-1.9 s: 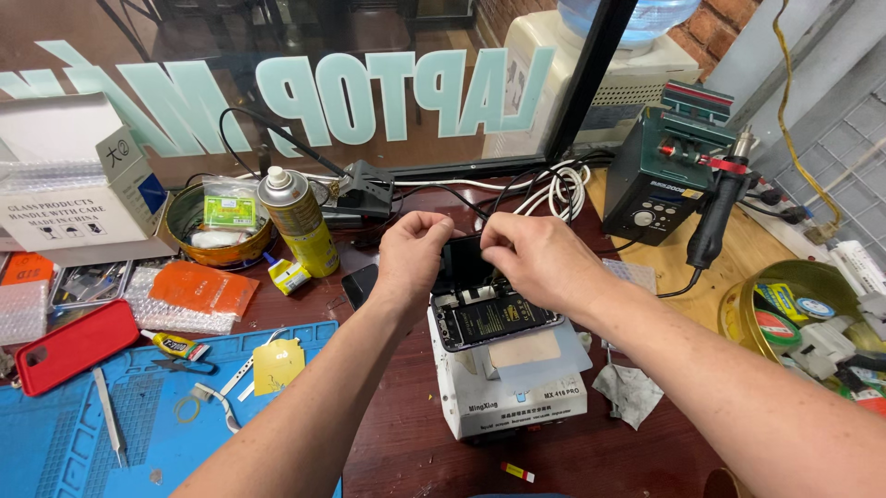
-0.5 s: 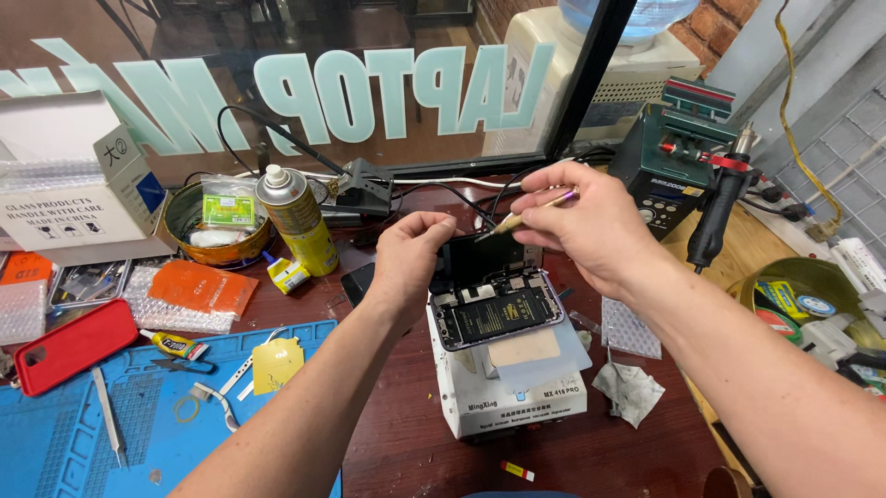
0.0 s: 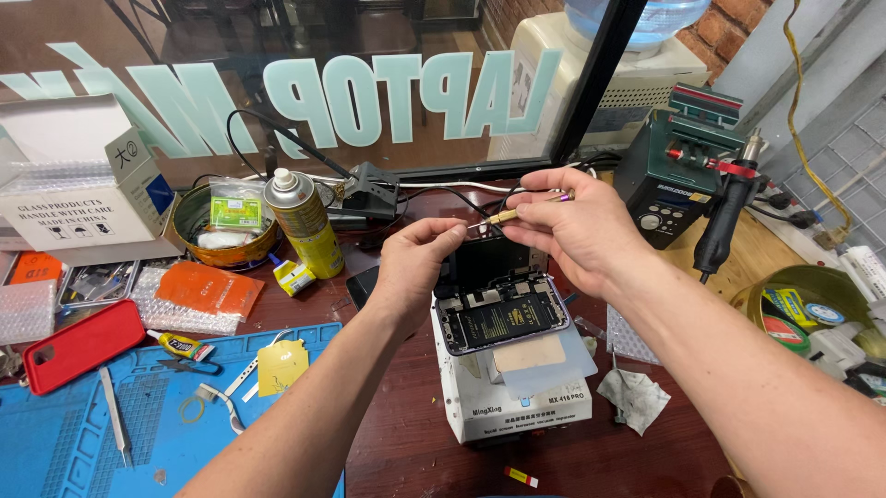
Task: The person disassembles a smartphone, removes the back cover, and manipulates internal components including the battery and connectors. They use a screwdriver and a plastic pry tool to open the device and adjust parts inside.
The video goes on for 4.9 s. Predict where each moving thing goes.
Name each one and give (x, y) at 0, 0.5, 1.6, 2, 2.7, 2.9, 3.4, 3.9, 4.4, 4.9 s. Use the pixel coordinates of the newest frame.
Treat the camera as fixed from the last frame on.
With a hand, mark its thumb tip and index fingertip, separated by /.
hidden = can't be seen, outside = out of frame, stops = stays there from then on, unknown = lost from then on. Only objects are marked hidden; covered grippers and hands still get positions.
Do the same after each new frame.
smartphone: (493, 302) (491, 306) (485, 310) (480, 313) (470, 310) (469, 311) (466, 311) (465, 311) (472, 310) (487, 303)
gold and purple screwdriver: (518, 210) (514, 248) (503, 265) (496, 269) hidden hidden hidden hidden hidden (510, 258)
right hand: (523, 202)/(525, 183) (512, 242)/(507, 221) (493, 270)/(484, 249) (489, 270)/(477, 251) (471, 274)/(469, 254) (467, 271)/(475, 258) (473, 270)/(469, 258) (465, 266)/(457, 257) (481, 265)/(465, 253) (494, 256)/(494, 244)

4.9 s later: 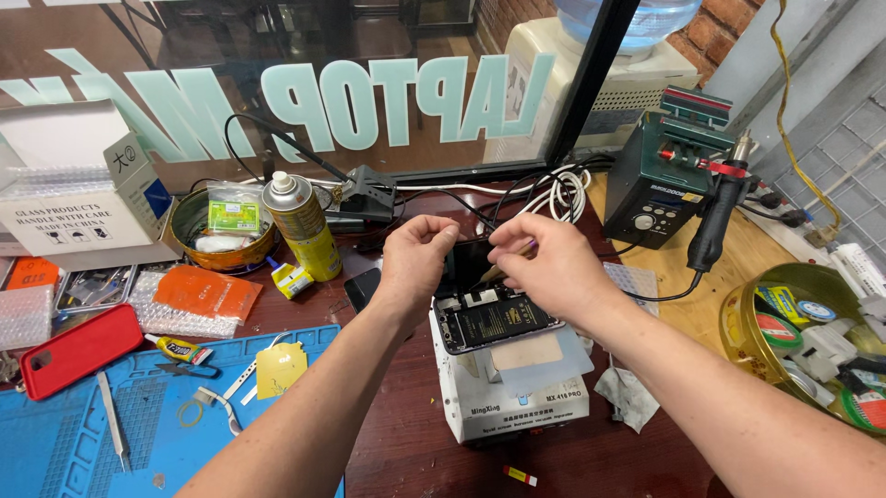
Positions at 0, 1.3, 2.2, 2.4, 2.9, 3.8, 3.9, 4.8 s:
smartphone: (487, 304) (487, 308) (479, 311) (475, 315) (467, 315) (466, 315) (470, 314) (494, 304)
gold and purple screwdriver: (509, 260) (510, 260) (509, 276) hidden hidden hidden hidden (525, 216)
right hand: (494, 258)/(494, 247) (514, 250)/(504, 230) (498, 281)/(489, 260) (485, 281)/(483, 263) (474, 287)/(466, 280) (465, 292)/(464, 273) (469, 287)/(465, 274) (531, 204)/(533, 189)

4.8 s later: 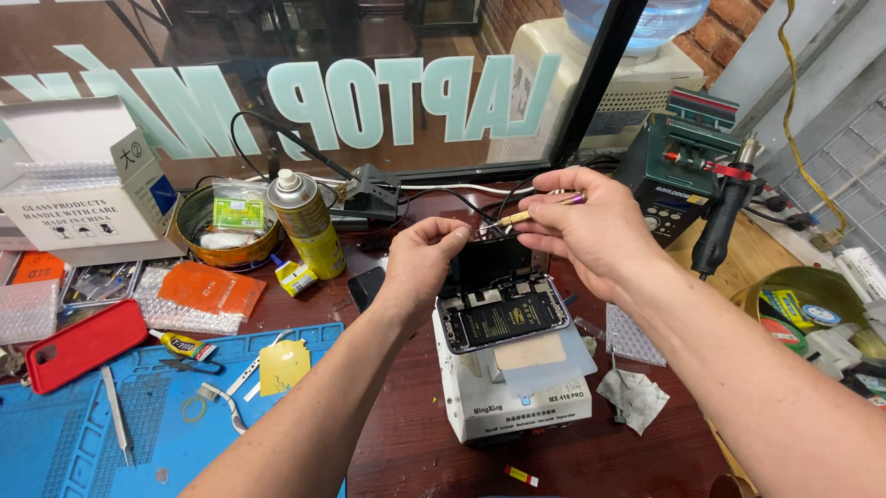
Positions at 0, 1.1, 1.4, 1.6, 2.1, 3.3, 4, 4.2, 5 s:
smartphone: (494, 302) (488, 307) (485, 306) (486, 306) (484, 307) (476, 310) (478, 304) (476, 306) (495, 303)
gold and purple screwdriver: (526, 213) (526, 271) (520, 276) (521, 276) (520, 278) hidden hidden hidden (529, 216)
right hand: (532, 201)/(534, 186) (523, 270)/(516, 247) (518, 277)/(510, 255) (519, 278)/(511, 255) (513, 274)/(510, 256) (493, 278)/(486, 268) (499, 274)/(481, 258) (497, 283)/(491, 265) (535, 209)/(537, 190)

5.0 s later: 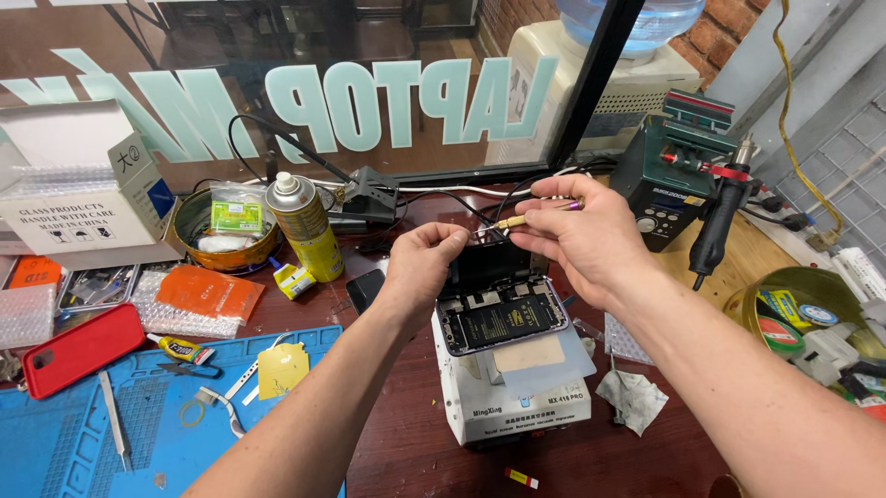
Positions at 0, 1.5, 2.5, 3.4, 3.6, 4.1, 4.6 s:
gold and purple screwdriver: (526, 217) (526, 278) (530, 282) (539, 271) stops
left hand: (463, 235)/(469, 239) (387, 232)/(391, 239) (404, 258)/(407, 265) (506, 245)/(514, 240) (507, 246)/(516, 244) (508, 249)/(508, 246) (509, 244)/(506, 249)
right hand: (532, 210)/(534, 191) (521, 265)/(519, 260) (524, 269)/(523, 263) (528, 260)/(528, 254) stops

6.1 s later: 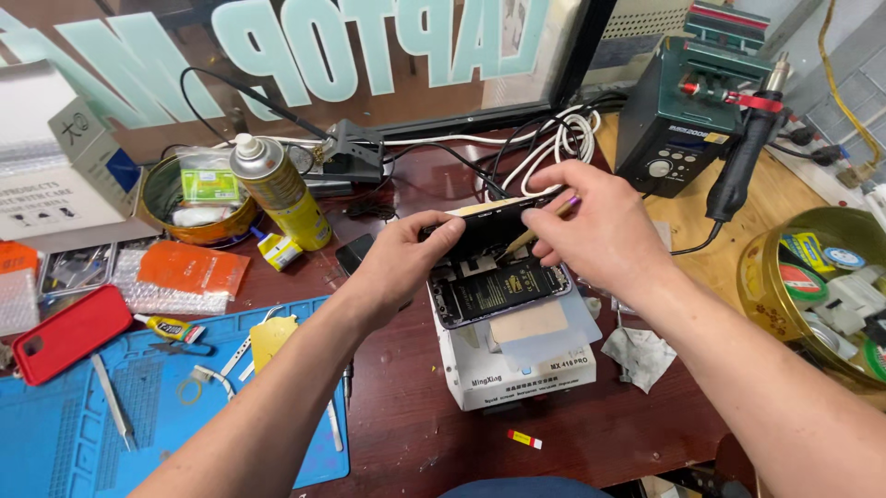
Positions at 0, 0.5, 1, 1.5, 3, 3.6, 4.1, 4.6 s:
smartphone: (493, 270) (492, 273) (488, 276) (486, 278) (499, 279) (498, 282) (502, 285) (513, 283)
gold and purple screwdriver: (534, 230) (534, 295) (527, 288) hidden (607, 268) (610, 270) (579, 196) hidden
small silver connector cover plate: (479, 263) (479, 263) (479, 263) (479, 263) (559, 210) (561, 209) hidden hidden
left hand: (460, 224)/(470, 236) (459, 246)/(469, 234) (457, 245)/(467, 232) (459, 245)/(470, 232) (443, 208)/(468, 233) (449, 220)/(472, 239) (468, 258)/(472, 257) (478, 282)/(468, 254)
right hand: (531, 219)/(532, 198) (548, 305)/(545, 286) (518, 298)/(510, 274) (519, 294)/(501, 264) (595, 246)/(561, 222) (601, 243)/(566, 222) (589, 205)/(573, 187) (553, 208)/(537, 196)

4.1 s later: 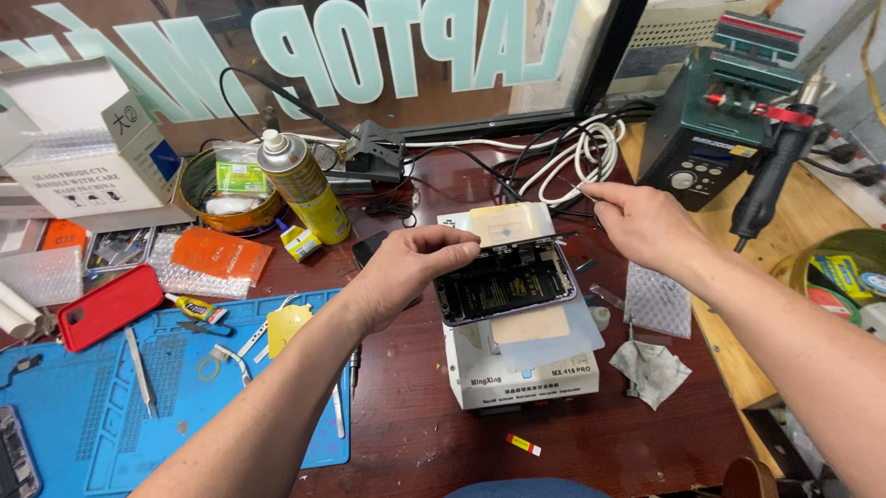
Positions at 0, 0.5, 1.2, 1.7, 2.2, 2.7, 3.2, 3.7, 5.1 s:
smartphone: (501, 279) (513, 278) (512, 272) (512, 275) (512, 278) (498, 286) (506, 246) (503, 234) (468, 219)
gold and purple screwdriver: (590, 196) hidden hidden (581, 203) (591, 264) hidden hidden hidden hidden
left hand: (468, 250)/(475, 251) (476, 274)/(472, 247) (479, 281)/(475, 247) (481, 301)/(478, 255) (480, 328)/(471, 241) (459, 295)/(459, 295) (428, 210)/(467, 220) (433, 191)/(503, 185) (395, 172)/(512, 179)
right hand: (599, 206)/(584, 188) (563, 208)/(549, 196) (564, 224)/(546, 204) (584, 210)/(582, 210) (592, 261)/(598, 249) (518, 330)/(488, 243) (493, 299)/(504, 185) (457, 259)/(527, 165) (505, 238)/(511, 154)

